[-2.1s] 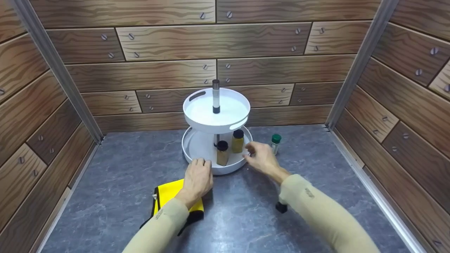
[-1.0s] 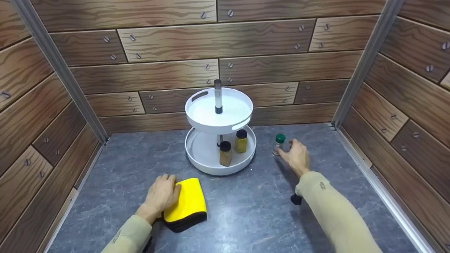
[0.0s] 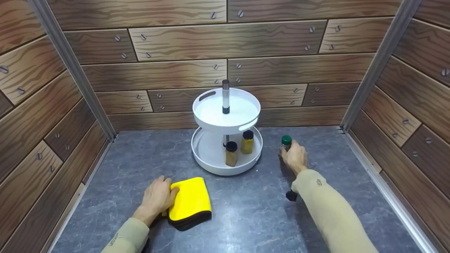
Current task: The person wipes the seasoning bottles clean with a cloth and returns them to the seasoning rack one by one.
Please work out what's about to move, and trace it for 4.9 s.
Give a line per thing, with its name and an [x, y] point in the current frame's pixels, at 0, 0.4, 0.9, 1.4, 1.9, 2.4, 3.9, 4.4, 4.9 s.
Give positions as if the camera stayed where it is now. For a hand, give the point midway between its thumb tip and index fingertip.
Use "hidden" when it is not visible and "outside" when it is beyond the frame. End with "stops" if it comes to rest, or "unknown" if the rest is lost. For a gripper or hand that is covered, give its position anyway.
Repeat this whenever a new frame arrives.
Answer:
yellow cloth with black edge: [189, 203] [190, 205] [189, 201] [193, 197] [206, 198] [217, 197] [228, 196] [229, 193] [230, 181]
green-capped seasoning bottle: [285, 145] [287, 144] [287, 147] [280, 154] [263, 166] [251, 176] [246, 183] [248, 182] [246, 188]
left hand: [183, 189] [184, 187] [189, 181] [195, 173] [208, 167] [220, 169] [237, 176] [237, 184] [237, 181]
right hand: [290, 150] [292, 149] [291, 153] [285, 160] [268, 170] [257, 181] [251, 187] [254, 186] [251, 190]

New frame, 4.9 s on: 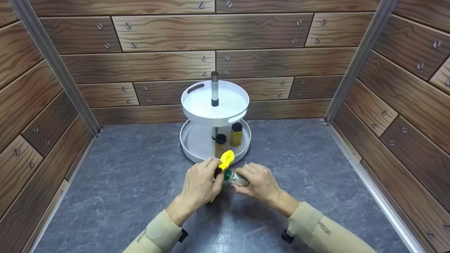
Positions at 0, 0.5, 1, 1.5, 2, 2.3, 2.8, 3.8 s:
yellow cloth with black edge: [224, 164] [223, 175] [224, 166] [224, 174] [223, 179] [224, 183] [222, 180] [231, 179]
green-capped seasoning bottle: [236, 179] [239, 173] [236, 180] [240, 173] [236, 181] [236, 178] [236, 173] [240, 164]
left hand: [227, 172] [228, 175] [227, 172] [228, 176] [228, 173] [226, 172] [223, 171] [234, 181]
right hand: [241, 180] [244, 175] [241, 181] [246, 176] [243, 183] [243, 180] [243, 177] [244, 166]

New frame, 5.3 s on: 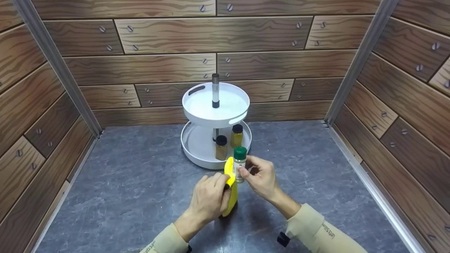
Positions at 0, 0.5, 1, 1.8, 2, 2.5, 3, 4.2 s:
yellow cloth with black edge: [231, 186] [228, 174] [230, 183] [222, 179] [221, 178] [220, 178] [219, 178] [223, 178]
green-capped seasoning bottle: [240, 164] [236, 174] [240, 162] [253, 164] [259, 167] [263, 178] stops
left hand: [234, 184] [232, 172] [235, 184] [222, 173] [220, 173] [219, 173] [218, 173] [223, 172]
right hand: [244, 167] [240, 176] [245, 165] [259, 167] [264, 169] [269, 181] [269, 178] [267, 183]

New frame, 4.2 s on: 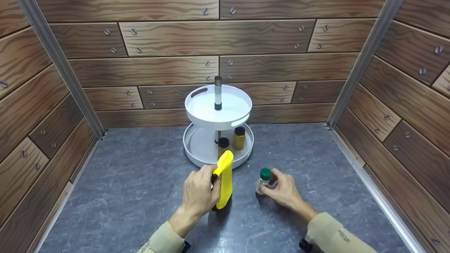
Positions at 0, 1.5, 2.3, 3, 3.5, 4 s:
yellow cloth with black edge: [225, 180] [236, 171] [234, 180] [236, 180] [237, 189] [236, 183]
green-capped seasoning bottle: [263, 181] [246, 173] [243, 175] [247, 169] [244, 174] [244, 174]
left hand: [225, 174] [242, 178] [239, 177] [242, 185] [238, 180] [240, 181]
right hand: [269, 185] [249, 176] [249, 180] [252, 174] [250, 179] [250, 179]

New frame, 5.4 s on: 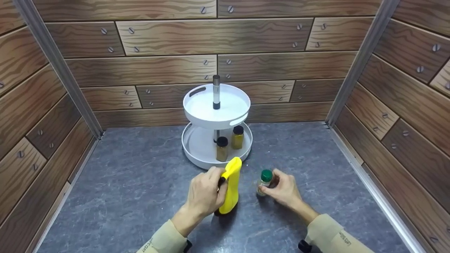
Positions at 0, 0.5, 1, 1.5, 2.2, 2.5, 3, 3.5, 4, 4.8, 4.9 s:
yellow cloth with black edge: [231, 186] [231, 186] [232, 187] [233, 186] [235, 186] [237, 185] [237, 181] [239, 180] [238, 184] [242, 188] [242, 189]
green-capped seasoning bottle: [264, 183] [265, 186] [265, 187] [263, 187] [261, 186] [256, 182] [246, 179] [249, 172] [247, 174] [249, 169] [249, 169]
left hand: [231, 179] [230, 179] [231, 179] [232, 180] [234, 179] [236, 176] [239, 174] [242, 185] [242, 180] [247, 190] [247, 190]
right hand: [269, 186] [271, 192] [271, 190] [268, 191] [267, 189] [262, 186] [250, 185] [252, 177] [251, 181] [255, 175] [255, 175]

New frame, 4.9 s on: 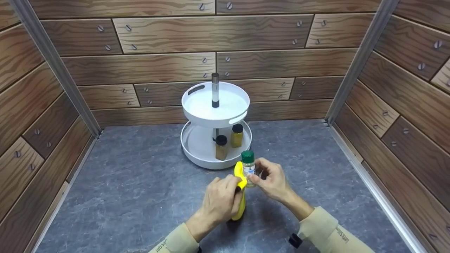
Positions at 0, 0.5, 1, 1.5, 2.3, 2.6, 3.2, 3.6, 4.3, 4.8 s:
yellow cloth with black edge: [241, 188] [236, 180] [237, 176] [239, 188] [233, 183] [233, 182] [234, 183] [234, 181] [234, 182] [237, 179]
green-capped seasoning bottle: [248, 168] [243, 178] [247, 169] [251, 163] [267, 172] [271, 181] [271, 184] [270, 185] [270, 185] [268, 181]
left hand: [246, 188] [240, 175] [245, 186] [242, 185] [231, 178] [232, 178] [233, 177] [233, 176] [234, 176] [236, 174]
right hand: [254, 174] [250, 185] [252, 175] [255, 169] [272, 177] [275, 185] [275, 187] [275, 189] [274, 190] [273, 185]

